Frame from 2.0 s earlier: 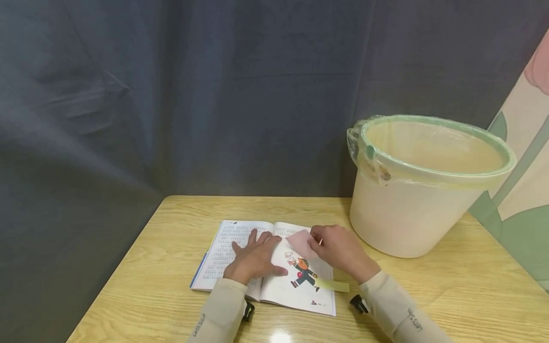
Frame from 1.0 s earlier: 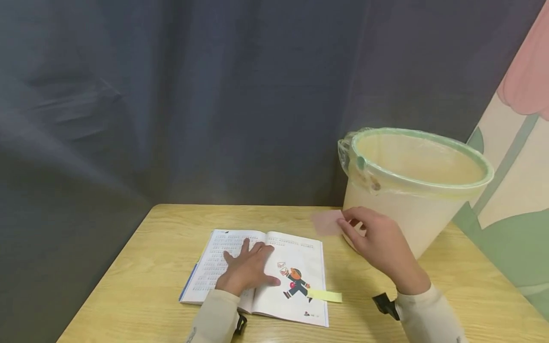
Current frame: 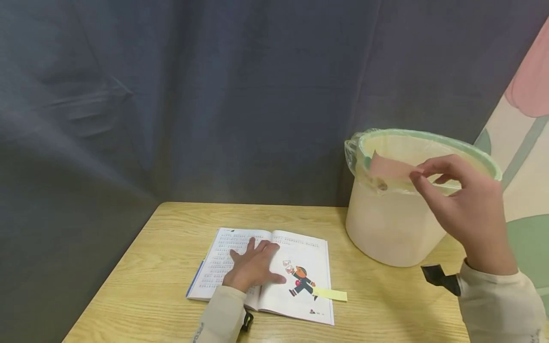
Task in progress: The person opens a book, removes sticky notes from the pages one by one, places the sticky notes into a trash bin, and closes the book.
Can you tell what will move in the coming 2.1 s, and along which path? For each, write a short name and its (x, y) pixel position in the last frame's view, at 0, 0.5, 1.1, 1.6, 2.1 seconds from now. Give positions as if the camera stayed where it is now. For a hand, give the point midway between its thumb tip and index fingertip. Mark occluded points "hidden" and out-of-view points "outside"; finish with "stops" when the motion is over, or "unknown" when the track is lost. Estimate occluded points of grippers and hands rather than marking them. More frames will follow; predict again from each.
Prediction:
pink sticky note: (391, 170) (418, 153) (415, 161) (415, 168) hidden
right hand: (422, 174) (444, 156) (438, 160) (438, 160) unknown

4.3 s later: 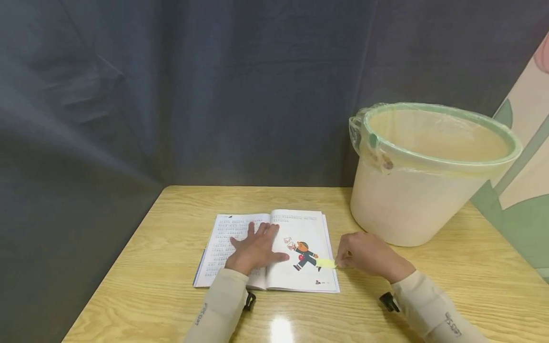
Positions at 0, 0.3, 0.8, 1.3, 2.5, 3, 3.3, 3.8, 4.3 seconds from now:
yellow sticky note strip: (330, 264) (334, 261) (337, 261) (342, 248) (345, 227) (347, 222) (351, 211) (357, 203) hidden
right hand: (345, 266) (348, 266) (351, 263) (355, 246) (363, 227) (366, 223) (372, 215) (380, 208) unknown

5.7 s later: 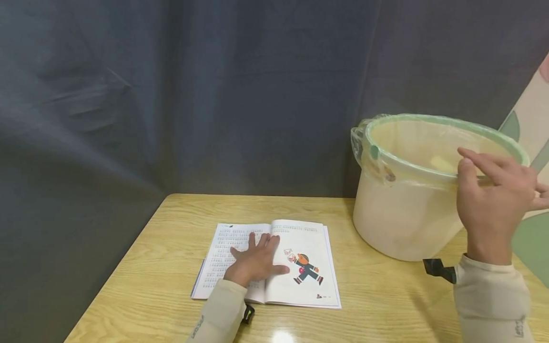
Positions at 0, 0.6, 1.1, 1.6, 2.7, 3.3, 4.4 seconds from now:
left hand: (290, 252) (291, 253) (287, 251) (255, 238) (218, 230) (218, 232) unknown
right hand: (475, 154) (335, 238) (287, 302) (287, 304) (298, 298) (299, 298) unknown

